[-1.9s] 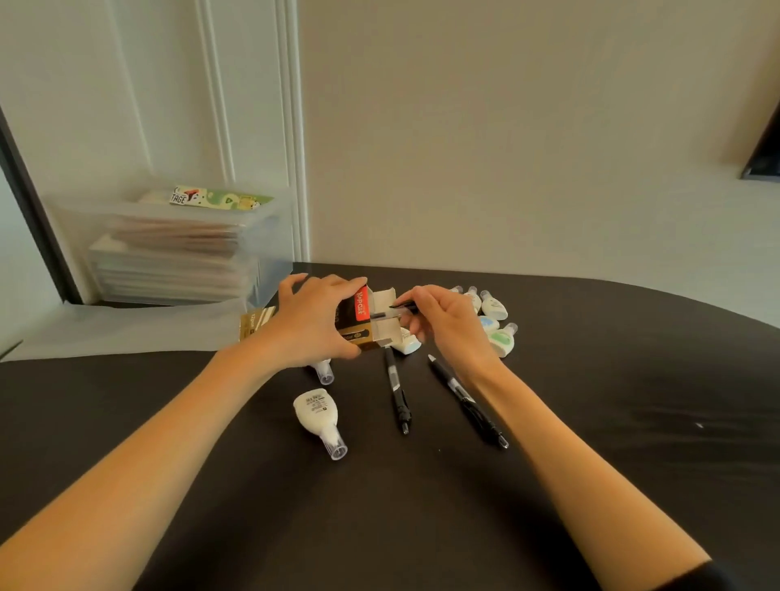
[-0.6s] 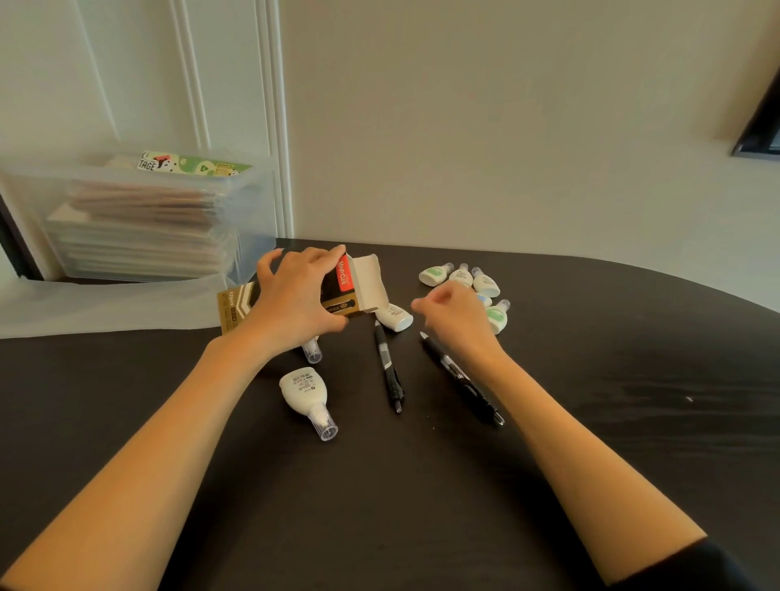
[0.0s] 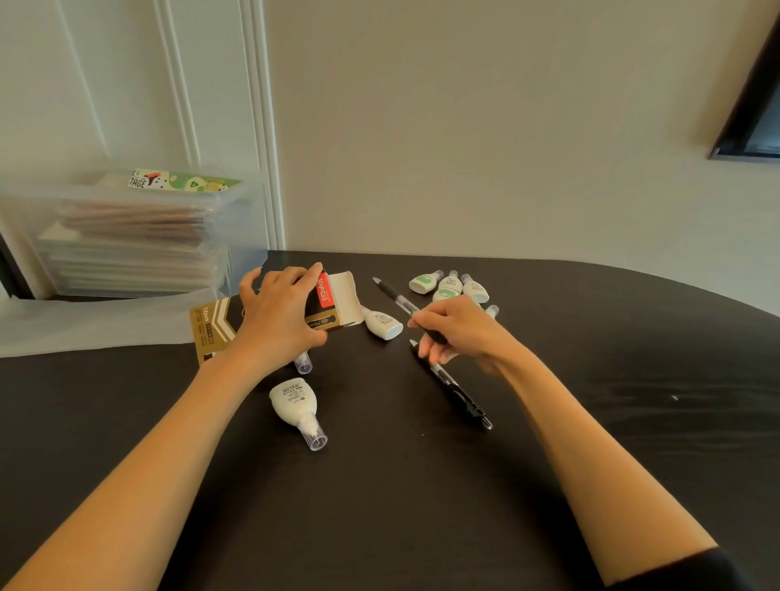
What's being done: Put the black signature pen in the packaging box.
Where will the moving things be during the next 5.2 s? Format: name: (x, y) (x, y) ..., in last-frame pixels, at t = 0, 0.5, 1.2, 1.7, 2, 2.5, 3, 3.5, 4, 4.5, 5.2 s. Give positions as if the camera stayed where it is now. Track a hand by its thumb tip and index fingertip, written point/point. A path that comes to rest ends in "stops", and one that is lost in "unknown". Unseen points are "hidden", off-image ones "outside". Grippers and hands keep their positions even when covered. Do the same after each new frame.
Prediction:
black and gold pen box: (283, 314) (304, 315) (333, 319) (331, 321) (333, 321) (325, 310) (335, 299) (345, 320) (341, 324) (351, 325) (358, 331)
black signature pen: (408, 307) (394, 311) (393, 297) hidden hidden hidden hidden hidden hidden hidden hidden
black signature pen: (451, 385) (451, 385) (451, 385) (451, 385) (451, 385) (454, 368) (459, 305) (459, 287) (455, 290) (458, 283) (439, 281)
left hand: (330, 323)/(321, 254) (345, 333)/(345, 257) (377, 339)/(378, 260) (377, 339)/(378, 260) (378, 339)/(382, 261) (346, 344)/(364, 274) (341, 331)/(373, 267) (368, 338)/(402, 285) (370, 336)/(404, 286) (387, 340)/(411, 286) (399, 340)/(401, 255)
right hand: (415, 317)/(408, 333) (409, 306)/(402, 320) (383, 299)/(375, 290) (378, 306)/(365, 301) (387, 300)/(372, 291) (439, 367)/(450, 381) (433, 303)/(438, 324) (430, 285)/(442, 303) (427, 290)/(431, 297) (454, 275)/(454, 273) (413, 290)/(409, 279)

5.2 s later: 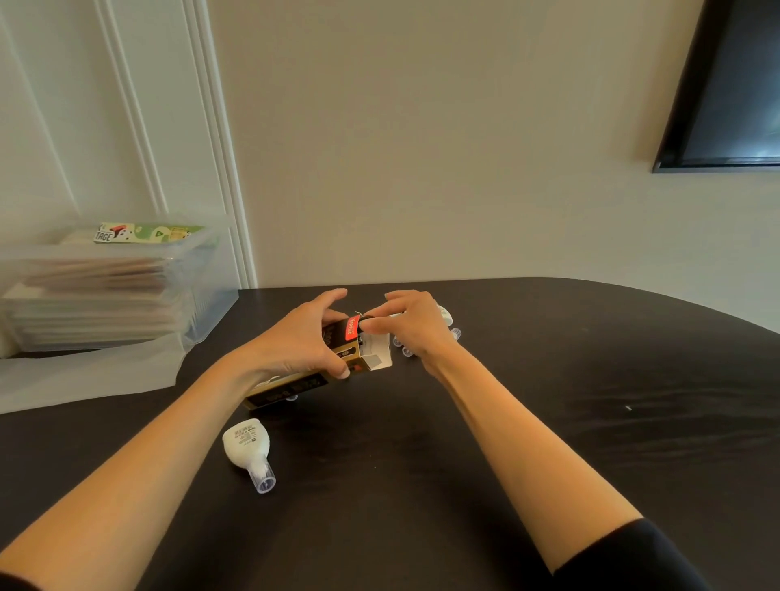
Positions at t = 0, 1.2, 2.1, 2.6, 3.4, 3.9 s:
black and gold pen box: (312, 367) (306, 360) (349, 345) (352, 347) stops
left hand: (352, 373)/(353, 289) (350, 340)/(342, 326) (320, 271)/(356, 272) (322, 278)/(353, 273) (333, 275)/(359, 268) (327, 278)/(340, 266)
right hand: (364, 322)/(361, 311) (341, 301)/(344, 306) (378, 277)/(349, 287) (373, 270)/(347, 272) (375, 257)/(347, 249) (368, 278)/(356, 269)

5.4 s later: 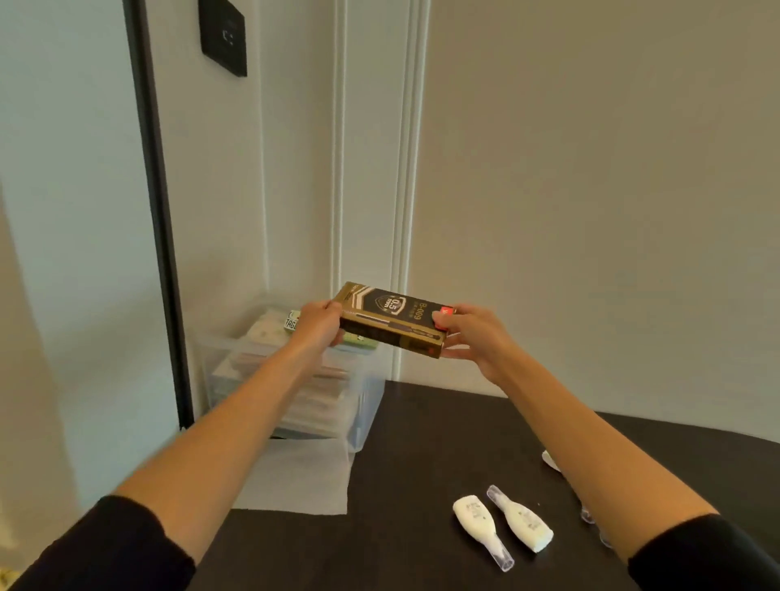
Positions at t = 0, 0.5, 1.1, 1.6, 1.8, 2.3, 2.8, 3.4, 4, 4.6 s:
black and gold pen box: (390, 319) (284, 308) (281, 325) (288, 326) (289, 326) (290, 332) stops
green patterned box: (335, 331) (335, 331) (335, 331) (332, 328) (330, 320) (318, 312) (319, 315) (294, 312) (295, 312) (306, 314)
left hand: (334, 306)/(351, 314) (239, 309)/(252, 313) (259, 321)/(250, 307) (296, 311)/(287, 309) (297, 311)/(287, 308) (283, 320)/(277, 303) (284, 322)/(301, 304) (279, 323)/(276, 305) (279, 322)/(282, 310) (288, 312)/(286, 305)
right hand: (436, 316)/(433, 317) (315, 313)/(323, 301) (332, 328)/(318, 314) (350, 344)/(328, 306) (348, 333)/(342, 309) (345, 324)/(341, 307) (356, 293)/(354, 292) (347, 322)/(347, 320) (326, 330)/(327, 309) (349, 314)/(343, 313)

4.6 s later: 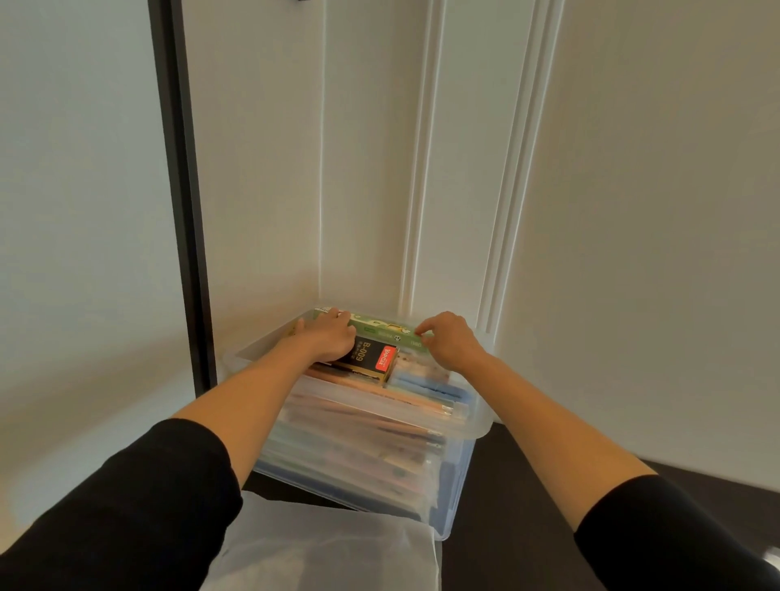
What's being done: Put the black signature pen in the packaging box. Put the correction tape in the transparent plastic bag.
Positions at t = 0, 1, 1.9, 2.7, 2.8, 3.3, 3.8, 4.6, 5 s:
black and gold pen box: (355, 353) (353, 354) (341, 345) stops
transparent plastic bag: (327, 551) (327, 551) (327, 551) outside outside outside outside outside outside
left hand: (347, 323)/(344, 312) (346, 324)/(341, 313) (515, 544)/(490, 523) outside outside outside outside outside outside
right hand: (429, 331)/(417, 328) (446, 341)/(433, 335) (638, 561)/(607, 530) outside outside outside outside outside outside

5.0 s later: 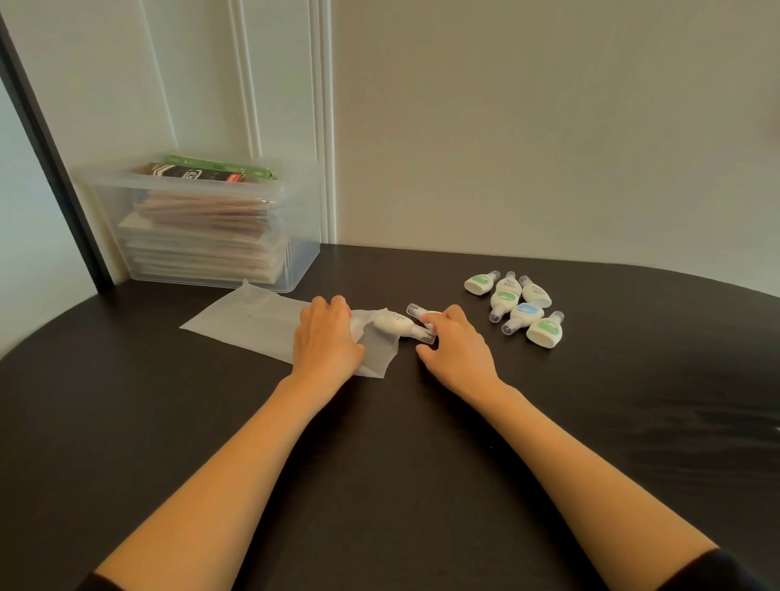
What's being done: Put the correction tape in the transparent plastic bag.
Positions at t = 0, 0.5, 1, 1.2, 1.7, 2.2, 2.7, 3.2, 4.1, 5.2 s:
transparent plastic bag: (283, 327) (284, 323) (276, 324) (276, 323) (278, 321) (277, 317) (393, 313) (376, 300) (385, 304) (373, 299)
white correction tape, pink label: hidden hidden hidden hidden hidden hidden (405, 329) (397, 322) (382, 310) hidden
white correction tape, pink label: (400, 324) (414, 311) (373, 323) (366, 325) (367, 325) (362, 324) (428, 344) (399, 315) (400, 323) hidden
white correction tape, pink label: (424, 316) (424, 316) (424, 316) (424, 316) (434, 320) (447, 319) (447, 319) (447, 319) (457, 303) (398, 340)
left hand: (354, 339)/(347, 309) (349, 313)/(343, 305) (347, 324)/(346, 303) (350, 318)/(345, 302) (367, 331)/(349, 297) (348, 326)/(351, 307) (422, 346)/(404, 325) (381, 323)/(375, 306) (358, 304)/(358, 291) (372, 315)/(369, 313)
right hand: (421, 341)/(418, 322) (440, 309)/(435, 329) (392, 323)/(390, 343) (384, 345)/(372, 348) (435, 330)/(435, 304) (389, 310)/(380, 316) (457, 346)/(450, 358) (440, 326)/(431, 334) (466, 298)/(462, 296) (409, 342)/(396, 327)

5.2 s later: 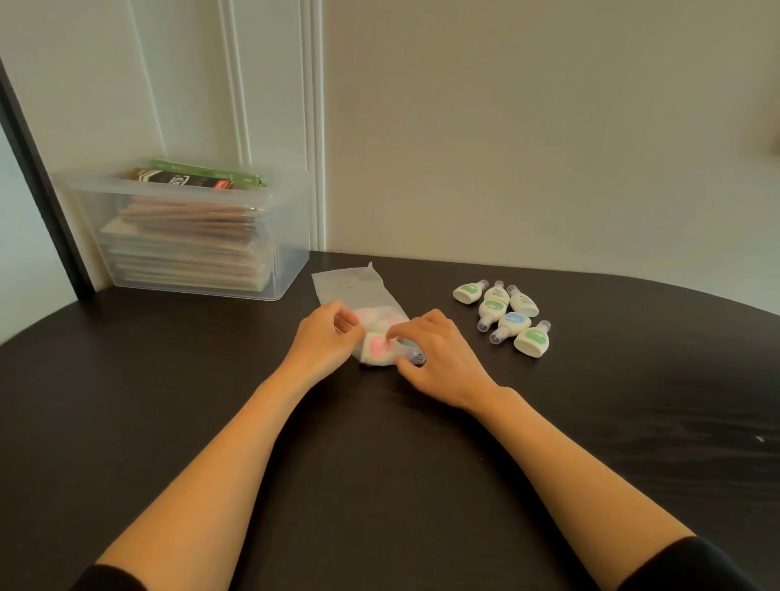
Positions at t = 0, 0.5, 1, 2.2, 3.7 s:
transparent plastic bag: (362, 308) (368, 312) (382, 314) (387, 312) (370, 305)
white correction tape, green label: (533, 340) (533, 340) (533, 340) (475, 349) (397, 340)
left hand: (361, 324)/(358, 321) (382, 325)/(369, 324) (366, 324)/(351, 318) (380, 322)/(382, 332) (380, 325)/(378, 330)
right hand: (397, 352)/(385, 336) (403, 339)/(416, 317) (420, 350)/(430, 357) (461, 357)/(482, 348) (409, 368)/(404, 352)

